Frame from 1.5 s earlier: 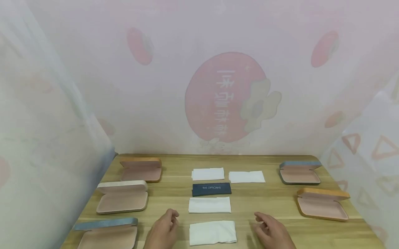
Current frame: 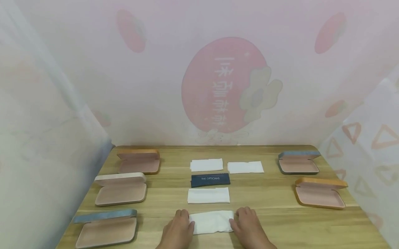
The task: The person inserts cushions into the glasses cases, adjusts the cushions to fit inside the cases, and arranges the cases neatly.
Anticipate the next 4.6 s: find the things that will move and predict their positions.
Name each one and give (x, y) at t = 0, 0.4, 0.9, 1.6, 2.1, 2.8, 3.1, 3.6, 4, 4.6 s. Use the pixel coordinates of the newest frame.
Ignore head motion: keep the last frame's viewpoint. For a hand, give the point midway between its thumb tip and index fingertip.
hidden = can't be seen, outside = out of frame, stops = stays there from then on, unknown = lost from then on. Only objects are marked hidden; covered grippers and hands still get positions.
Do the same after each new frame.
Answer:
right hand: (225, 216) (222, 216) (223, 216) (223, 214) (220, 211) (222, 211) (225, 210) (227, 210) (228, 207) (221, 207)

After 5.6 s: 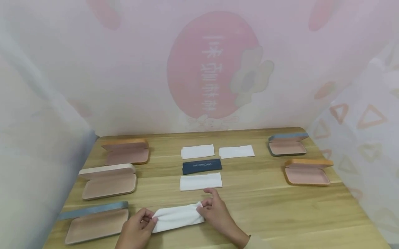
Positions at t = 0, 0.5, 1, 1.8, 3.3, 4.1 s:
folded white cloth: (178, 217) (166, 219) (149, 224) (126, 224) (99, 225) (97, 225)
left hand: (151, 217) (137, 220) (119, 225) (95, 226) (69, 224) (68, 224)
right hand: (193, 197) (182, 196) (167, 201) (147, 202) (121, 207) (122, 205)

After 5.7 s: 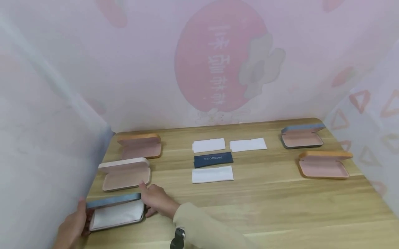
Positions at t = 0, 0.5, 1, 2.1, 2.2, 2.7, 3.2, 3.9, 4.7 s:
blue glasses case: (116, 211) (116, 212) (115, 211) (117, 213) (117, 214) (117, 214) (119, 213) (125, 211) (137, 206)
right hand: (136, 189) (133, 195) (132, 196) (134, 200) (135, 199) (137, 205) (136, 206) (145, 200) (154, 189)

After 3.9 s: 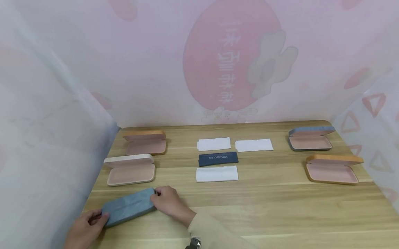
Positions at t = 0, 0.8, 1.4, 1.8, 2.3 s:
blue glasses case: (129, 207) (141, 203) (149, 198) (156, 193) (163, 187)
left hand: (100, 209) (114, 212) (125, 211) (134, 209) (142, 208)
right hand: (149, 197) (158, 187) (161, 179) (163, 170) (165, 163)

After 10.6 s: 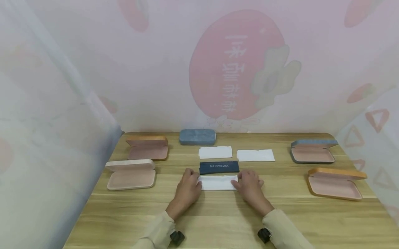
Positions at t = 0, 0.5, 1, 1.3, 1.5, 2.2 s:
folded white cloth: (218, 183) (218, 184) (219, 183) (219, 182) (219, 182) (205, 184)
left hand: (193, 178) (195, 181) (196, 180) (196, 180) (195, 178) (180, 181)
right hand: (227, 179) (227, 180) (226, 178) (227, 176) (228, 174) (218, 175)

